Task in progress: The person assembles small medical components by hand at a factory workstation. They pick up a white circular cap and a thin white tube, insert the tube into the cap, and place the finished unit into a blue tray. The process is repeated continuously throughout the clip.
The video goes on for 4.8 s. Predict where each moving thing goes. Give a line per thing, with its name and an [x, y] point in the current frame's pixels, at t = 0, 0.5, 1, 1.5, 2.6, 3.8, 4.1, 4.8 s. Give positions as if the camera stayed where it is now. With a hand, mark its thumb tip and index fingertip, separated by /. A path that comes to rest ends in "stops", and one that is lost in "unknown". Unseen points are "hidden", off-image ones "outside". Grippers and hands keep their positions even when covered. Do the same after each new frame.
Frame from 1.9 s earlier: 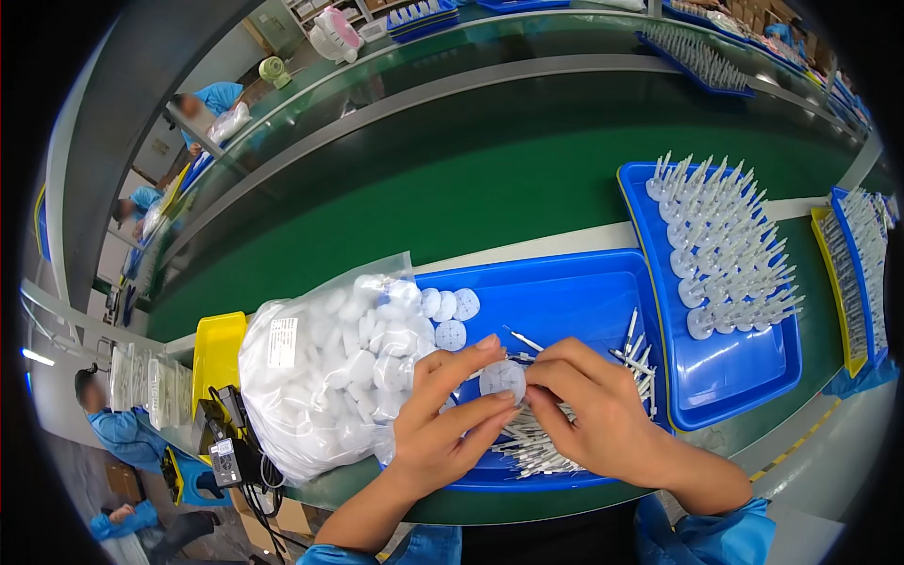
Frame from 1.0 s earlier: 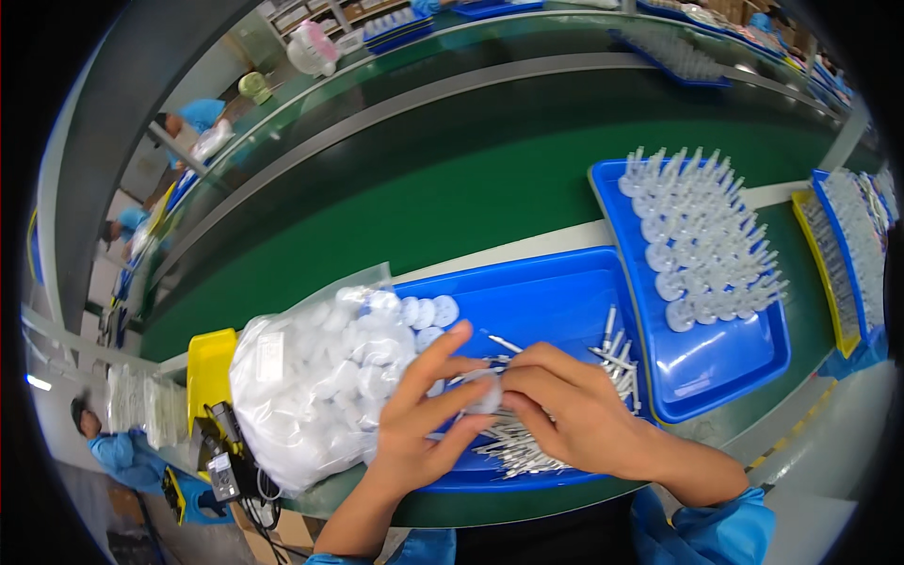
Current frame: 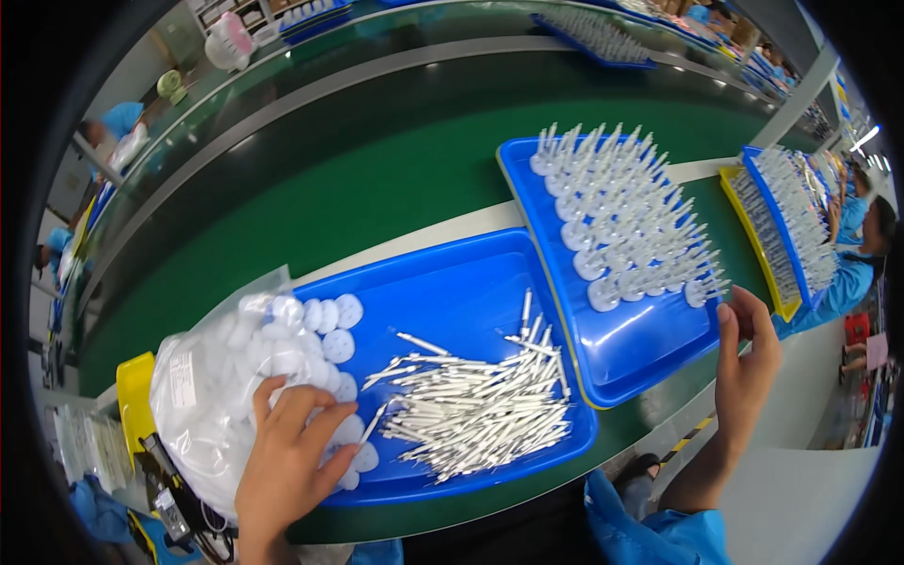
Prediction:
white round cap: hidden [336, 361] [312, 368] [377, 317] [348, 393] [360, 381] [362, 389] [395, 403]
bunch of thin white tubes: hidden [430, 387] [443, 382] [431, 373] [432, 324] [406, 391] [408, 413] [458, 403]
left hand: [351, 452]/[349, 415] [304, 366]/[337, 344] [287, 373]/[321, 359] [343, 309]/[386, 290] [329, 396]/[352, 378] [351, 392]/[345, 378] [354, 407]/[352, 388] [390, 429]/[390, 402]
right hand: [719, 312]/[726, 294] [459, 396]/[439, 385] [448, 376]/[435, 359] [414, 364]/[393, 367] [410, 323]/[389, 323] [414, 405]/[404, 379] [402, 423]/[395, 396] [426, 414]/[428, 402]

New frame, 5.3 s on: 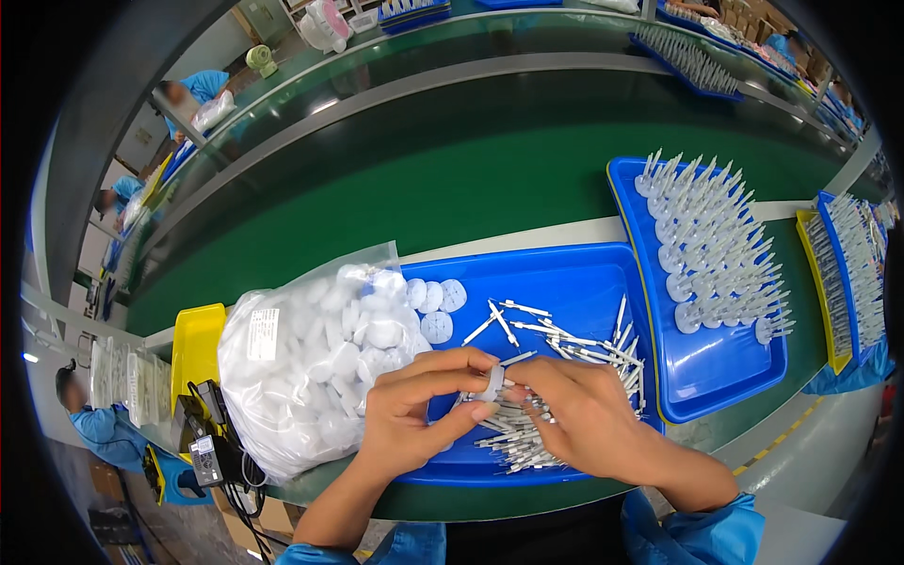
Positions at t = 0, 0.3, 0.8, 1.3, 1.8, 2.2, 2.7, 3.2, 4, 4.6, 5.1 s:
white round cap: [493, 384] [493, 387] [499, 383] [491, 386] [490, 389] [468, 372] [482, 382] [492, 385] [488, 386] [497, 391] [479, 371]
bunch of thin white tubes: [540, 404] [553, 402] [548, 406] [555, 395] [550, 405] [563, 377] [559, 383] [557, 394] [576, 389] [558, 414] [575, 395]
left hand: [484, 414]/[488, 381] [495, 419]/[492, 365] [500, 416]/[505, 385] [497, 412]/[489, 354] [501, 418]/[494, 367] [461, 382]/[468, 334] [468, 387]/[477, 368] [487, 411]/[490, 381] [489, 412]/[483, 369] [502, 420]/[500, 387] [464, 386]/[485, 342]
right hand: [530, 406]/[515, 384] [529, 402]/[523, 374] [530, 414]/[521, 382] [528, 400]/[521, 371] [522, 405]/[517, 384] [536, 383]/[530, 360] [528, 393]/[524, 376] [520, 403]/[529, 385] [557, 386]/[539, 357] [537, 412]/[521, 388] [538, 382]/[527, 369]

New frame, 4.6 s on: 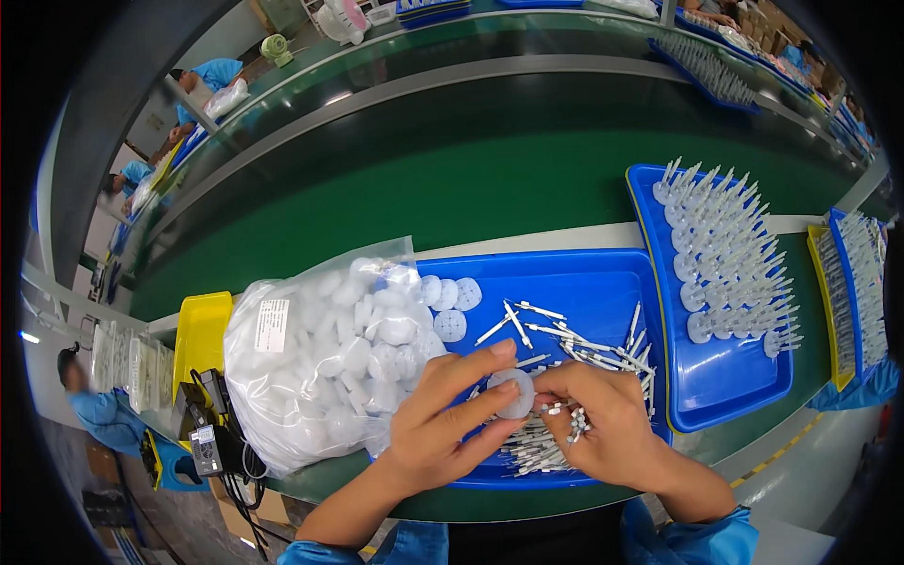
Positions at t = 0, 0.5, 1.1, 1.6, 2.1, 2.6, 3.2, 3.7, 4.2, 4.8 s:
white round cap: [510, 393] [494, 372] [499, 381] [502, 388] [505, 398] [504, 393] [507, 398] stops
bunch of thin white tubes: [571, 418] [589, 400] [577, 405] [569, 409] [562, 417] [561, 418] [568, 421] [576, 425] [573, 425] [565, 433]
left hand: [513, 423]/[515, 389] [479, 387]/[501, 343] [492, 410]/[493, 382] [495, 417]/[495, 386] [495, 426]/[505, 400] [501, 424]/[501, 382] [507, 423]/[512, 396] [514, 434]/[511, 399] [509, 425]/[521, 406] [509, 424]/[514, 396]
right hand: [549, 415]/[536, 390] [553, 386]/[543, 372] [545, 410]/[545, 384] [532, 412]/[540, 394] [541, 421]/[538, 393] [542, 407]/[535, 382] [541, 415]/[539, 395] [534, 415]/[541, 395] [537, 416]/[540, 396] [546, 422]/[539, 401]

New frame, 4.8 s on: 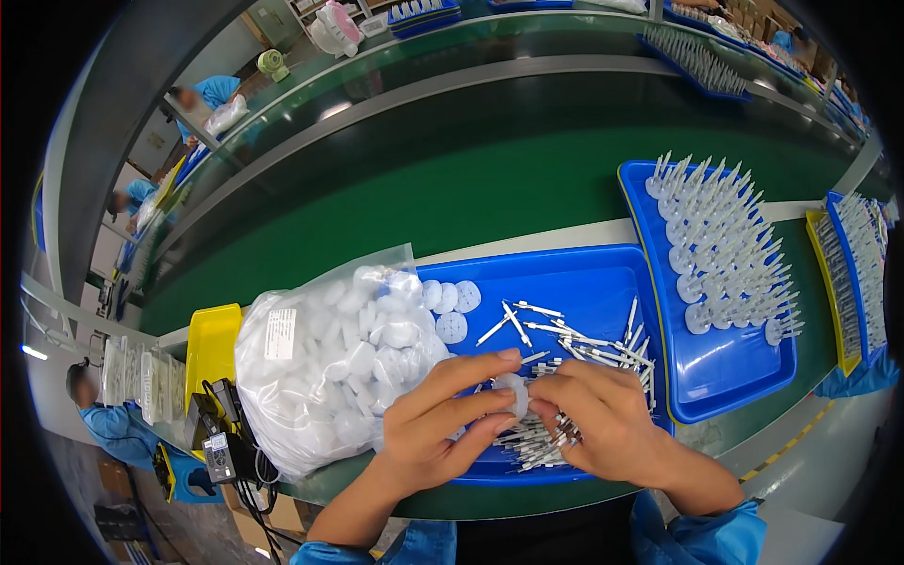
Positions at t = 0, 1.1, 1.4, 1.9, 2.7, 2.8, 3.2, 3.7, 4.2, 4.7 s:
white round cap: [511, 397] [506, 403] [503, 401] [515, 398] [513, 393] [515, 393] [513, 398] [481, 370] [501, 377] [507, 388]
bunch of thin white tubes: [565, 427] [561, 430] [565, 424] [566, 424] [570, 424] [572, 425] [574, 428] [581, 392] [576, 401] [570, 405]
left hand: [510, 419]/[513, 392] [494, 408]/[503, 394] [501, 411]/[500, 380] [529, 423]/[521, 388] [527, 425]/[522, 400] [529, 426]/[523, 400] [530, 429]/[525, 388] [468, 367]/[487, 346] [484, 383]/[490, 377] [501, 419]/[502, 384]
right hand: [546, 417]/[537, 396] [549, 418]/[533, 394] [548, 417]/[535, 394] [547, 413]/[540, 391] [538, 410]/[540, 389] [539, 410]/[540, 389] [539, 412]/[541, 391] [550, 387]/[539, 371] [546, 395]/[536, 372] [540, 411]/[541, 386]

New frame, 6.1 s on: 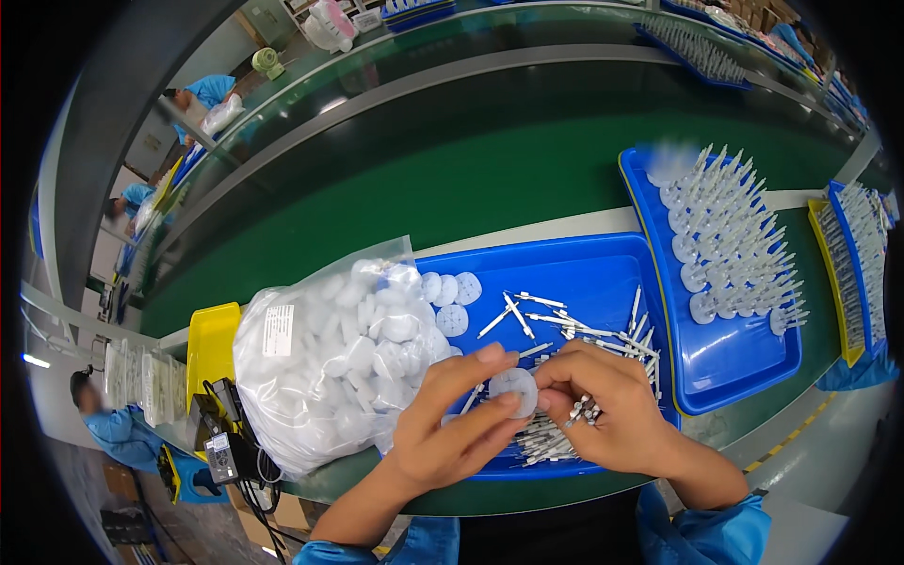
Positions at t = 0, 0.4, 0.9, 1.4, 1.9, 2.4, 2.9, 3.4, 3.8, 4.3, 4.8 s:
white round cap: [513, 393] [499, 374] [794, 352] [783, 349] stops
white round cap: hidden hidden [455, 433] [465, 438] [506, 370] [500, 411] [481, 414] [488, 408] [503, 367] [495, 370] [507, 382]
bunch of thin white tubes: [582, 410] [581, 410] [806, 373] [839, 378] [590, 387] [583, 388] [585, 403] [572, 404] [568, 391] stops
left hand: [511, 417]/[520, 395] [487, 396]/[495, 355] [452, 452]/[462, 427] [461, 457]/[482, 417] [473, 363]/[505, 342] [508, 393]/[516, 376] [499, 390]/[508, 390] [508, 393]/[516, 372] [489, 382]/[492, 349] [492, 399]/[491, 365] [499, 412]/[505, 377]
right hand: [544, 403]/[540, 383] [552, 417]/[535, 382] [788, 361]/[792, 363] [823, 372]/[825, 361] [561, 389]/[553, 369] [543, 396]/[543, 376] [545, 401]/[540, 386] [542, 397]/[540, 383] [543, 388]/[540, 367] [537, 399]/[533, 379] [535, 400]/[542, 381]

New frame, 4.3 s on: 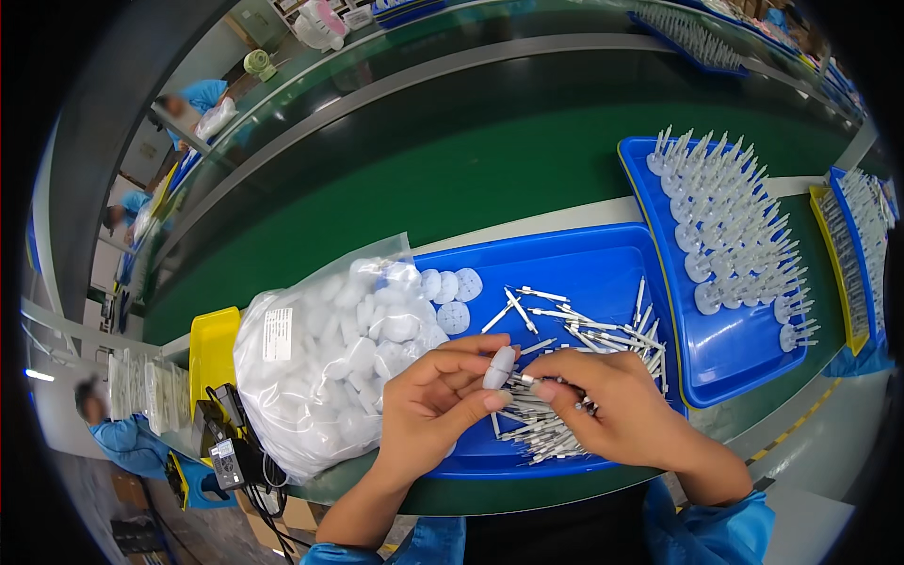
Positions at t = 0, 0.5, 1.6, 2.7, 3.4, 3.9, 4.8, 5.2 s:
white round cap: [499, 369] [511, 381] [517, 389] [503, 388] [501, 382] [512, 394] [517, 389] [516, 398]
bunch of thin white tubes: [576, 397] [570, 394] [592, 383] [581, 392] [595, 389] [587, 402] [572, 399] [579, 408]
left hand: [496, 399]/[494, 363] [504, 411]/[509, 376] [518, 419]/[508, 364] [505, 405]/[499, 354] [488, 400]/[495, 375] [503, 414]/[513, 388] [521, 419]/[522, 375] [523, 419]/[526, 383]
right hand: [542, 397]/[538, 377] [541, 398]/[547, 379] [557, 391]/[562, 364] [559, 397]/[543, 373] [549, 390]/[549, 373] [544, 402]/[549, 390] [548, 398]/[548, 382] [552, 403]/[544, 390]

